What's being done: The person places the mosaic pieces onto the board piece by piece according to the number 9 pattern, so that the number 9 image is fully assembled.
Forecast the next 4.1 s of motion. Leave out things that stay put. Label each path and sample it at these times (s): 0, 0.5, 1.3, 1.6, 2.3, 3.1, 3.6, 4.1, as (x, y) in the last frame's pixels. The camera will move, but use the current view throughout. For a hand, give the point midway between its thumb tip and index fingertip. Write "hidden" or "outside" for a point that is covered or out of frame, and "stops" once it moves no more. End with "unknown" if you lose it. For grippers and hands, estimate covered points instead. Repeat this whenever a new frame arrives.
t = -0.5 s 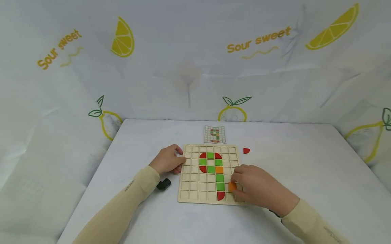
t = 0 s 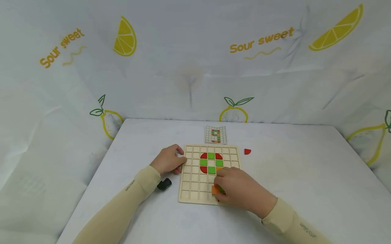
red quarter-circle tile: (247, 151) (247, 151) (247, 151) (247, 151) (248, 151) (250, 151) (246, 153) (225, 166)
right hand: (224, 193) (221, 197) (221, 198) (224, 184) (249, 155) (255, 153) (251, 156) (229, 170)

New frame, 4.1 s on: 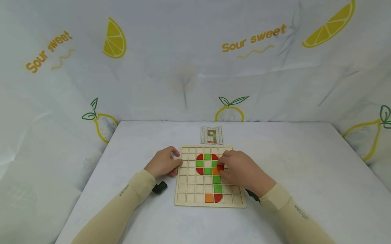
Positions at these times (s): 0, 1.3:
red quarter-circle tile: (220, 167) (199, 197)
right hand: (224, 171) (204, 200)

